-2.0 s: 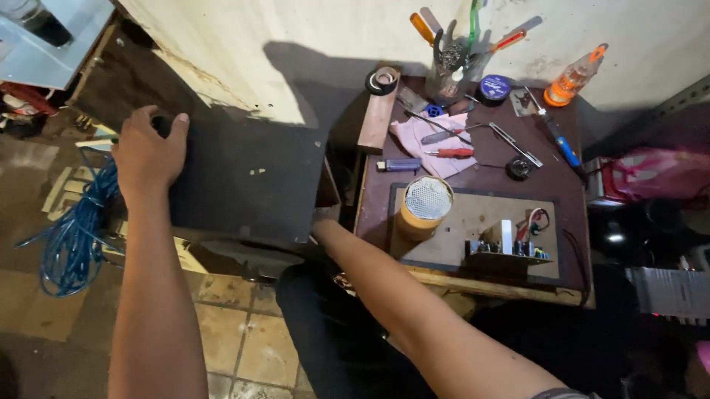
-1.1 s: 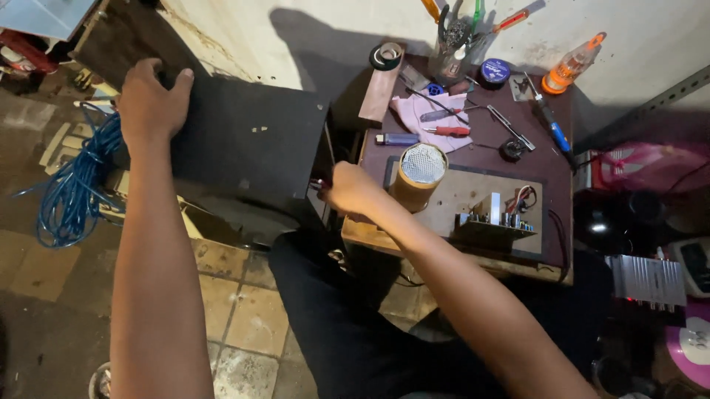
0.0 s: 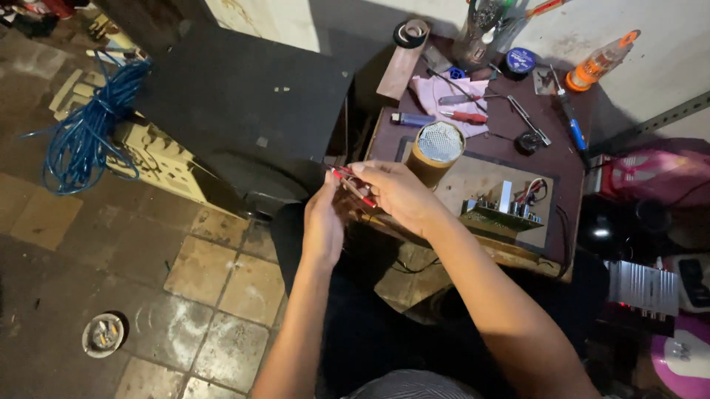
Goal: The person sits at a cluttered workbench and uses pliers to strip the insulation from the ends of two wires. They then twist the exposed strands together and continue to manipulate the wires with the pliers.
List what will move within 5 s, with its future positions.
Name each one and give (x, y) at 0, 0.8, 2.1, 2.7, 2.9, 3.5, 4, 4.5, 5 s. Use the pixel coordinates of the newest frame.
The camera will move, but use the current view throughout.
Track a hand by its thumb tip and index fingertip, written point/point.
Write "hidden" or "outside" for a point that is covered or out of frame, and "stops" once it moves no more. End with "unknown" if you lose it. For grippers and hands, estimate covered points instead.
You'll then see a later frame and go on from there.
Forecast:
red and white connector wires: (353, 186) (356, 190) (359, 182) (356, 172) (359, 170) (363, 170) (368, 159) stops
thin black wire: (388, 257) (388, 257) (389, 243) (435, 231) (442, 237) (461, 245) (446, 237) (434, 238) (436, 243)
left hand: (336, 172)/(352, 170) (333, 171)/(349, 165) (341, 170)/(353, 163) (373, 181)/(360, 167) (369, 180)/(360, 167) (370, 179)/(360, 168) (391, 211)/(389, 200) (418, 230)/(416, 224) (413, 235)/(412, 232)
right hand: (348, 168)/(344, 166) (370, 232)/(375, 198) (377, 236)/(375, 236) (432, 230)/(424, 217) (438, 240)/(429, 226) (452, 244)/(447, 229) (442, 239)/(438, 227) (431, 242)/(429, 226) (425, 226)/(423, 217)

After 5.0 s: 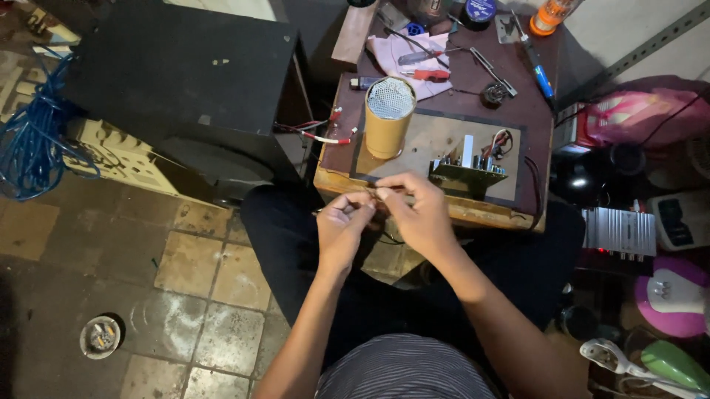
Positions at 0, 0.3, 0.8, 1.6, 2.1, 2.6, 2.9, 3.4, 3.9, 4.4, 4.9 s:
thin black wire: (375, 201) (388, 205) (407, 220) (398, 208) (397, 210) (408, 191) (427, 163) (445, 114) (444, 119) (420, 123) (422, 150)
left hand: (374, 202)/(372, 199) (365, 195)/(364, 194) (389, 204)/(392, 200) (403, 211)/(397, 206) (390, 197)/(392, 208) (399, 178)/(408, 191) (417, 172)/(417, 169) (440, 121)/(450, 111) (448, 131)/(442, 110) (419, 130)/(419, 120) (419, 134)/(411, 132)
right hand: (381, 189)/(377, 181) (424, 204)/(425, 197) (429, 220)/(434, 217) (411, 215)/(400, 194) (407, 216)/(407, 221) (422, 200)/(419, 205) (441, 169)/(434, 175) (453, 117)/(439, 116) (454, 127)/(443, 129) (435, 128)/(430, 113) (429, 130)/(421, 132)

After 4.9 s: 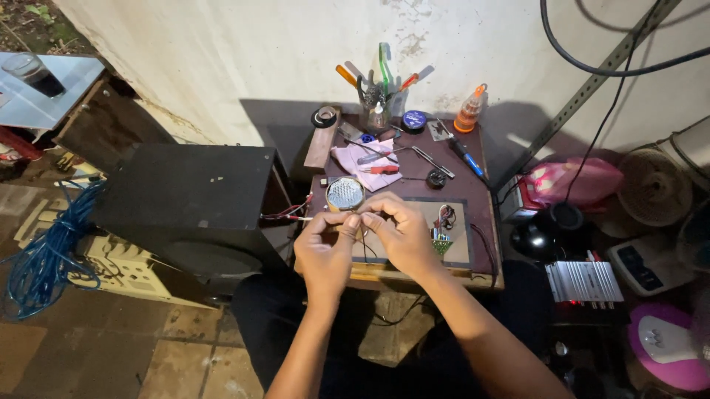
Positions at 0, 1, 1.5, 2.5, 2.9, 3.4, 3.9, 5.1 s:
thin black wire: (362, 228) (357, 237) (355, 243) (352, 238) (330, 252) (325, 254) (316, 239) (323, 233)
left hand: (358, 217)/(352, 216) (352, 226)/(352, 226) (348, 239)/(351, 239) (348, 238)/(348, 228) (333, 250)/(334, 245) (328, 255)/(328, 249) (320, 237)/(318, 231) (325, 230)/(326, 227)
right hand: (364, 213)/(358, 215) (359, 221)/(356, 229) (360, 243)/(361, 242) (359, 234)/(357, 228) (403, 184)/(401, 179) (343, 219)/(347, 160) (486, 215)/(484, 208) (437, 159)/(445, 163)

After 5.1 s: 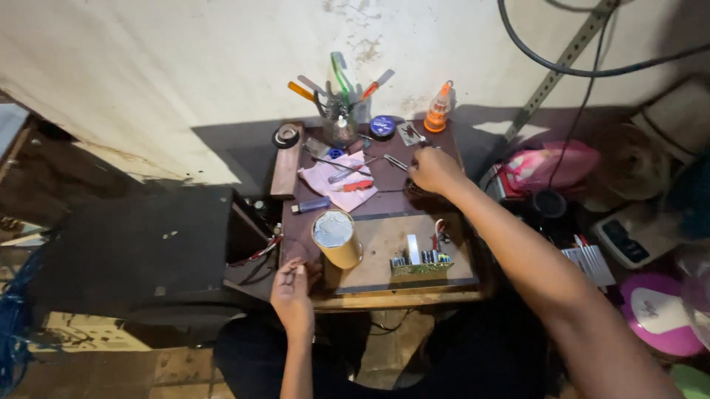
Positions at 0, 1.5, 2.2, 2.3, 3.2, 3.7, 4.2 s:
thin black wire: (297, 269) (317, 273) (321, 281) (320, 282) (311, 264) (309, 262) (310, 268)
small metal clipper pliers: (401, 164) (408, 256) (311, 305) (307, 302) (302, 302) stops
left hand: (298, 267)/(300, 262) (303, 273)/(307, 265) (308, 275)/(311, 258) (309, 274)/(312, 258) (306, 267)/(314, 256) (314, 266)/(306, 258) (309, 268)/(304, 269)
right hand: (409, 169)/(418, 170) (425, 251)/(415, 215) (353, 285)/(345, 280) (350, 286)/(340, 274) (328, 290)/(322, 283) (326, 293)/(319, 277) (323, 297)/(322, 278)

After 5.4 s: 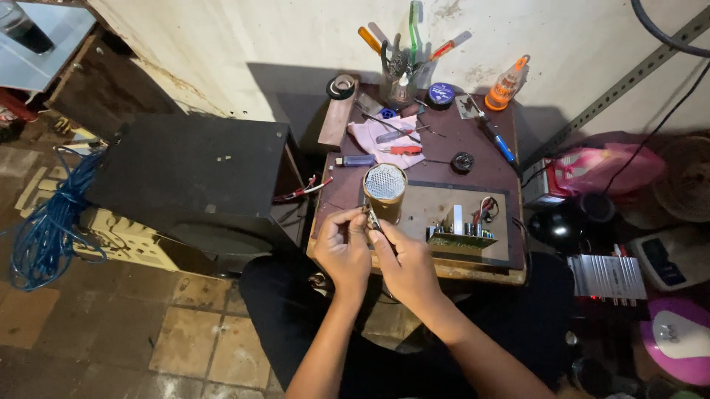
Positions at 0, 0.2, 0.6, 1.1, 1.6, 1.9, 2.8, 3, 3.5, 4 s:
small metal clipper pliers: (375, 219) (379, 219) (375, 223) (376, 228) (379, 227) (380, 228) (379, 224) (387, 224) (399, 227) (397, 222)
left hand: (359, 212)/(359, 215) (369, 215)/(361, 207) (365, 216)/(359, 209) (363, 217)/(361, 208) (367, 218)/(362, 210) (368, 218)/(365, 212) (362, 207)/(364, 206) (359, 205)/(357, 200) (358, 205)/(357, 201) (367, 211)/(364, 201)
right hand: (374, 235)/(369, 219) (379, 236)/(376, 219) (379, 240)/(374, 221) (377, 242)/(369, 224) (382, 247)/(380, 225) (381, 249)/(382, 229) (379, 243)/(379, 224) (389, 244)/(385, 227) (376, 216)/(374, 206) (379, 209)/(373, 205)

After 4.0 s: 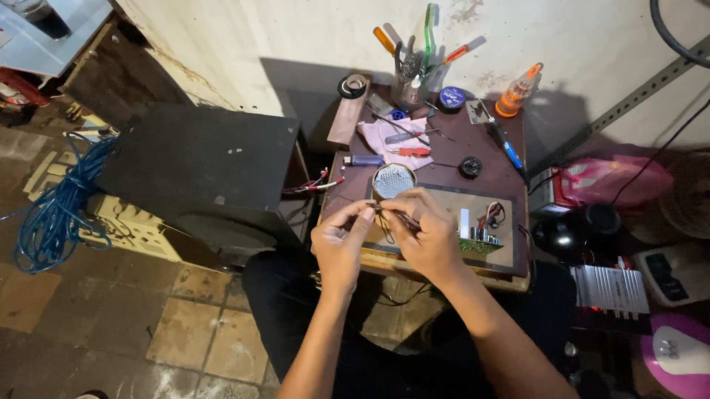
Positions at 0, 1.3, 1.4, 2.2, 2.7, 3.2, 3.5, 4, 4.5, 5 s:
thin black wire: (377, 211) (385, 212) (387, 214) (388, 218) (387, 224) (388, 223) (387, 222) (386, 220) stops
small metal clipper pliers: (407, 222) (416, 217) (409, 226) (417, 237) (433, 216) (442, 210) (438, 213) (422, 220) (418, 216) (421, 209)
left hand: (377, 209)/(374, 199) (376, 205)/(379, 203) (382, 209)/(382, 209) (391, 222)/(389, 208) (395, 232)/(384, 212) (385, 236)/(380, 208) (382, 226)/(381, 212) (380, 213)/(381, 210) (375, 205)/(382, 210) (374, 202)/(382, 207)
right hand: (390, 208)/(384, 203) (400, 201)/(395, 204) (404, 205)/(397, 211) (402, 211)/(391, 205) (400, 216)/(393, 209) (397, 220)/(395, 215) (400, 221)/(393, 213) (400, 212)/(391, 209) (399, 208)/(388, 212) (396, 210)/(386, 213)

